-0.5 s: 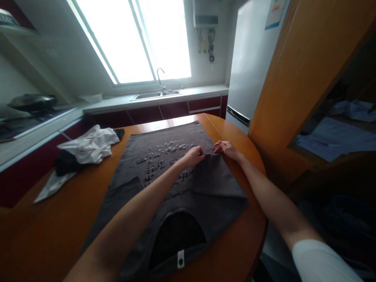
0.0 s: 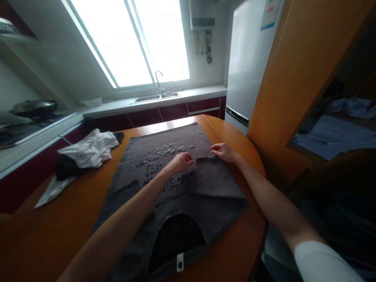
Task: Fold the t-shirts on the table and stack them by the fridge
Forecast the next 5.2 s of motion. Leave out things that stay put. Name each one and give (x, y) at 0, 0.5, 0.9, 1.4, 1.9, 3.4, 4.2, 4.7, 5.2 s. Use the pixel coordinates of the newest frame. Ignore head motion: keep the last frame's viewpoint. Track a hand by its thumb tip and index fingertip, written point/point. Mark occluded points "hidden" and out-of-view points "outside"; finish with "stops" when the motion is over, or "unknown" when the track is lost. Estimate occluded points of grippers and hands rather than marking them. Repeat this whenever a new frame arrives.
dark gray printed t-shirt: (166, 164) (168, 171) (166, 178) stops
left hand: (193, 162)/(192, 162) (189, 194)/(195, 192) (181, 190)/(187, 185) (124, 190)/(127, 189) (128, 195)/(132, 194) (135, 197)/(138, 183) (138, 199)/(141, 185) (127, 195)/(130, 181) (102, 198)/(110, 191)
right hand: (211, 152)/(209, 151) (207, 158)/(209, 155) (208, 166)/(210, 153) (218, 184)/(214, 167) (195, 216)/(185, 192) (211, 161)/(214, 149) (203, 165)/(210, 153) (222, 153)/(219, 149) (223, 156)/(222, 152)

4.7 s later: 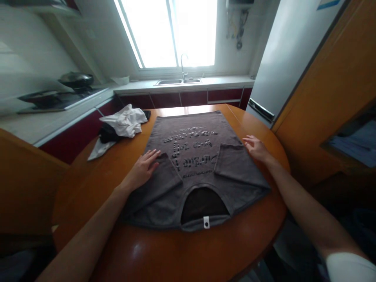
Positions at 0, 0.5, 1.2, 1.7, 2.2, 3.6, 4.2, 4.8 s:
left hand: (158, 162)/(160, 151) (139, 160)/(143, 156) (148, 159)/(149, 156) (164, 169)/(164, 158) (170, 172)/(170, 159) (169, 168)/(168, 157) stops
right hand: (246, 142)/(242, 138) (245, 146)/(243, 142) (245, 145)/(243, 140) (231, 155)/(233, 145) (232, 154)/(233, 145) (231, 155)/(232, 146) (231, 155)/(232, 146) (248, 142)/(244, 137)

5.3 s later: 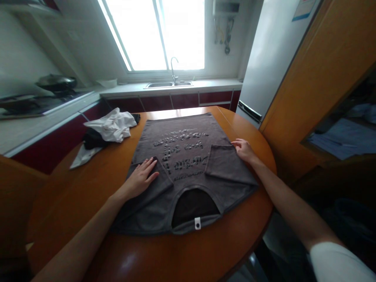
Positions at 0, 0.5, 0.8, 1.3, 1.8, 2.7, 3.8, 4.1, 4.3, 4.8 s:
dark gray printed t-shirt: (183, 156) (183, 156) (184, 156) (184, 158) (184, 158) (184, 158) (184, 157) (184, 153) (185, 146) (185, 142)
left hand: (158, 173)/(157, 161) (158, 173)/(156, 162) (158, 173)/(157, 161) (158, 174)/(158, 161) (154, 224)/(165, 205) (109, 238)/(123, 228) (112, 201)/(119, 198) (115, 164)/(116, 164) (127, 151)/(127, 152) (129, 145)/(129, 146)
right hand: (236, 146)/(231, 144) (232, 145)/(231, 145) (232, 145)/(232, 144) (228, 146)/(230, 139) (229, 183)/(222, 177) (257, 194)/(249, 194) (249, 166)/(245, 164) (240, 140)/(238, 139) (230, 133)/(229, 133) (225, 130)/(225, 130)

